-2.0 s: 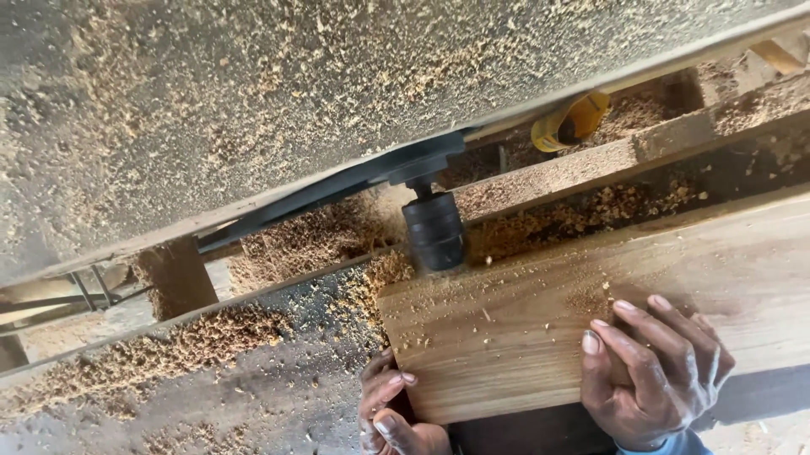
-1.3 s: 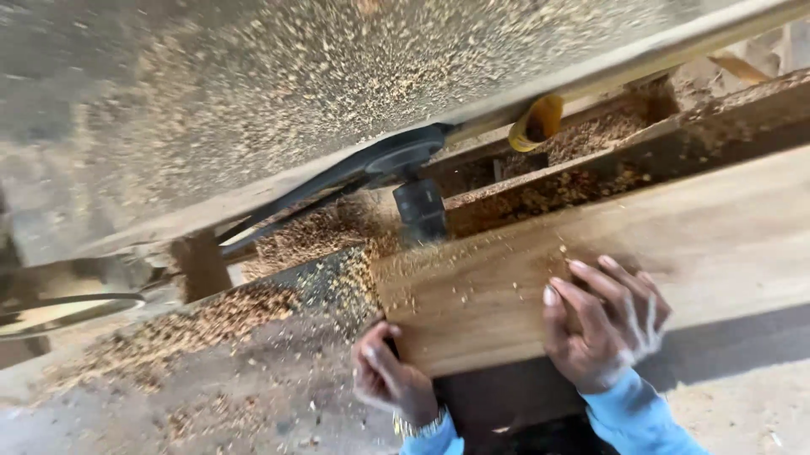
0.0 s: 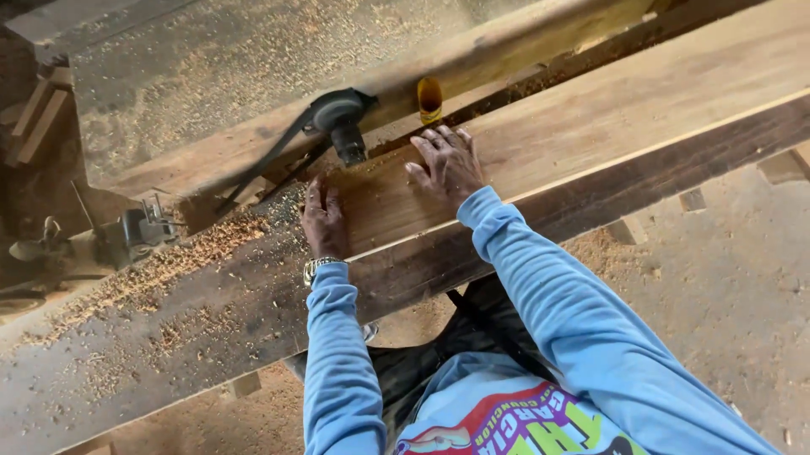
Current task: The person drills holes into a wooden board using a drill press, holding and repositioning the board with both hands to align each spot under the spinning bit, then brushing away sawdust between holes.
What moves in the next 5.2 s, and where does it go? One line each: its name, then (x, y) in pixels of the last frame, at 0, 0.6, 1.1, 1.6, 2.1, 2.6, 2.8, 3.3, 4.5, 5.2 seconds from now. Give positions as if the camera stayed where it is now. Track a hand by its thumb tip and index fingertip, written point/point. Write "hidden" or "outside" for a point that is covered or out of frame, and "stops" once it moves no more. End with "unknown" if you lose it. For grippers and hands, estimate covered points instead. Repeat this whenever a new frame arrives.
long wooden board: (544, 142) (532, 145) (511, 142) (477, 157) (417, 190) (426, 218) (419, 220) (421, 220) (418, 209) (416, 188)
left hand: (332, 190)/(320, 174) (332, 191)/(320, 177) (331, 200)/(321, 186) (340, 216)/(318, 202) (383, 232)/(368, 208) (300, 261)/(293, 259) (342, 244)/(323, 247) (350, 247)/(329, 247) (345, 232)/(328, 232) (340, 217)/(327, 216)
right hand: (410, 169)/(416, 138) (410, 170)/(415, 140) (405, 175)/(409, 146) (409, 183)/(408, 152) (422, 178)/(417, 161) (435, 210)/(436, 188) (435, 225)/(440, 196) (442, 234)/(446, 203) (430, 213)/(434, 188) (419, 192)/(428, 170)

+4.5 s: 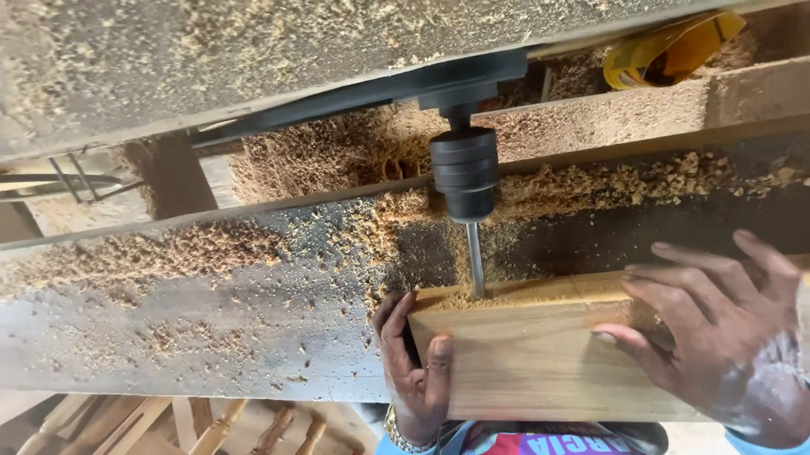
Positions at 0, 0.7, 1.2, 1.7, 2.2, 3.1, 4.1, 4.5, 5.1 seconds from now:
long wooden board: (595, 348) (625, 360) (676, 343) (696, 330) (703, 330) (748, 361) (620, 346) (602, 343) (599, 337)
left hand: (442, 337)/(409, 298) (441, 329)/(412, 284) (442, 319)/(409, 273) (439, 299)/(405, 244) (443, 285)/(407, 231) (443, 281)/(414, 242) (440, 344)/(410, 314) (437, 326)/(409, 300) (425, 311)/(405, 283)
right hand: (607, 334)/(635, 284) (630, 374)/(675, 333) (612, 385)/(626, 373) (620, 357)/(634, 355) (644, 345)/(650, 344) (614, 381)/(587, 331) (566, 416)/(547, 370) (558, 418)/(545, 368) (565, 411)/(539, 369)

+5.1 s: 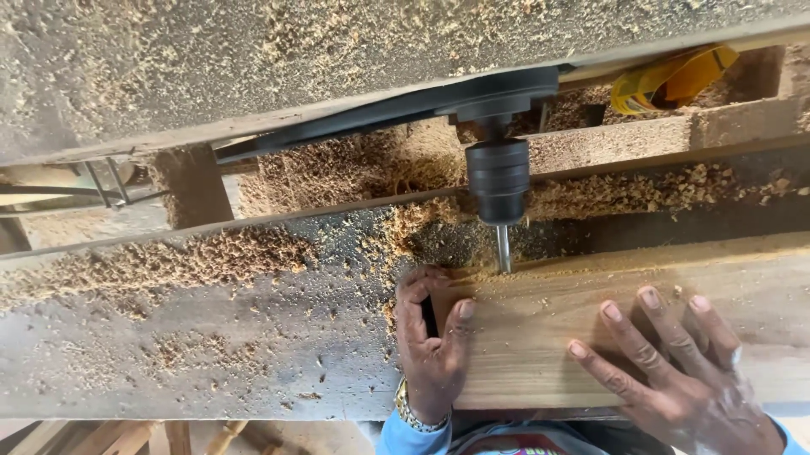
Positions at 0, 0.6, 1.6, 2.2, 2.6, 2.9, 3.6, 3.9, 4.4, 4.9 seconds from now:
long wooden board: (633, 318) (638, 311) (655, 293) (782, 307) (805, 315) (763, 336) (665, 340) (628, 338) (630, 335) (633, 330)
left hand: (468, 304)/(444, 280) (469, 284)/(449, 263) (473, 261)/(450, 232) (468, 237)/(455, 213) (468, 247)/(453, 221) (473, 291)/(449, 262) (466, 348)/(438, 323) (457, 348)/(440, 327) stops
right hand: (598, 403)/(577, 355) (600, 393)/(580, 346) (604, 358)/(584, 326) (624, 358)/(596, 308) (623, 369)/(611, 312) (634, 381)/(599, 325) (598, 414)/(562, 374) (586, 426)/(568, 380) (577, 432)/(568, 375) (575, 425)/(556, 381)

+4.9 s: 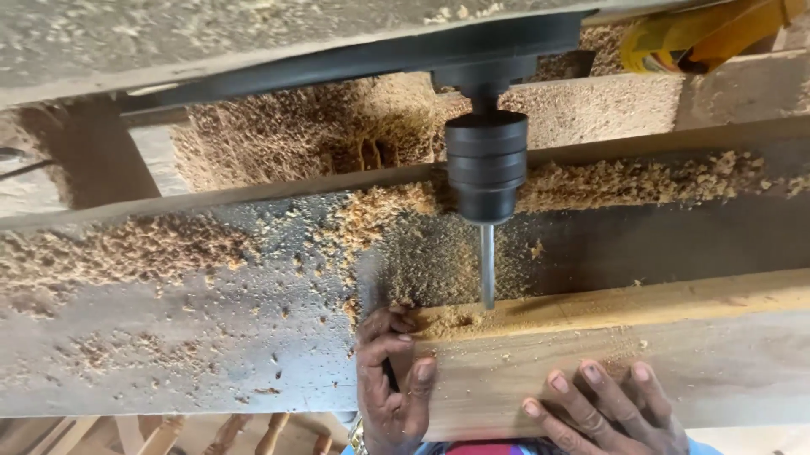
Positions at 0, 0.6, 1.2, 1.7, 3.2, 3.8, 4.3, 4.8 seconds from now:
long wooden board: (620, 356) (616, 350) (620, 341) (695, 371) (700, 400) (658, 377) (661, 371) (667, 366)
left hand: (427, 360)/(407, 338) (428, 354)/(410, 332) (424, 339)/(407, 324) (418, 336)/(395, 305) (356, 441)/(378, 392) (364, 452)/(386, 397) (364, 442)/(387, 395) (363, 424)/(389, 388)
right hand: (545, 440)/(531, 396) (547, 422)/(531, 392) (549, 419)/(529, 383) (559, 416)/(535, 391) (674, 408)/(687, 383) (687, 393)/(684, 380) (689, 381)/(685, 374) (700, 387)/(692, 380)

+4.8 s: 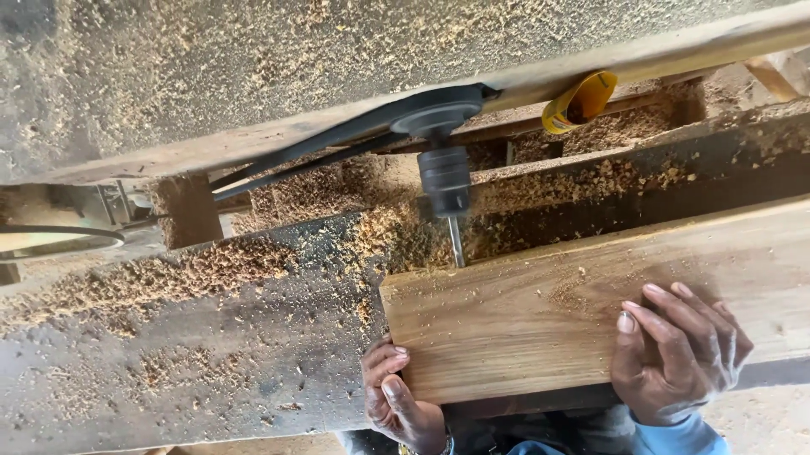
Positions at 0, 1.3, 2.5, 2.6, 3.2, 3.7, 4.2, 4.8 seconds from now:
long wooden board: (597, 291) (639, 281) (728, 331) (719, 324) (623, 316) (586, 305) (586, 301) (591, 292)
left hand: (388, 376)/(407, 359) (400, 349)/(411, 340) (408, 391)/(405, 358) (404, 379)/(403, 348) (379, 409)/(398, 369) (376, 412)/(398, 370) (376, 404)/(399, 363) (374, 386)/(400, 356)
right hand: (632, 310)/(630, 311) (646, 295)/(647, 299) (569, 355)/(582, 361) (568, 349)/(578, 356) (555, 341)/(558, 345) (546, 338)/(547, 339) (545, 333)/(547, 335) (546, 330)/(549, 332)

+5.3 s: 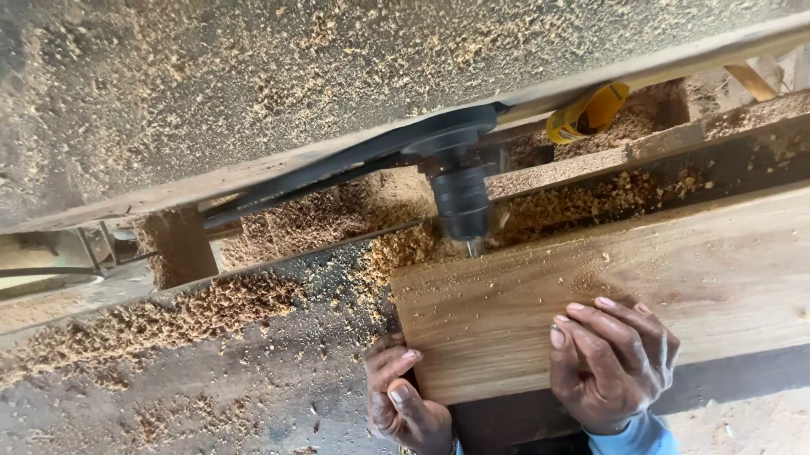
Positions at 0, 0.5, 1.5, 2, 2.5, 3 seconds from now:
long wooden board: (605, 284) (659, 292) outside (731, 328) (687, 331) (658, 319)
left hand: (396, 385)/(414, 357) (403, 345)/(411, 329) (446, 295)/(430, 272) (440, 329)/(418, 295) (415, 413)/(413, 374) (396, 408)/(414, 374)
right hand: (559, 323)/(562, 325) (568, 321)/(574, 325) (591, 378)/(603, 371) (571, 376)/(580, 368) (566, 363)/(569, 358) (562, 350)/(563, 347)

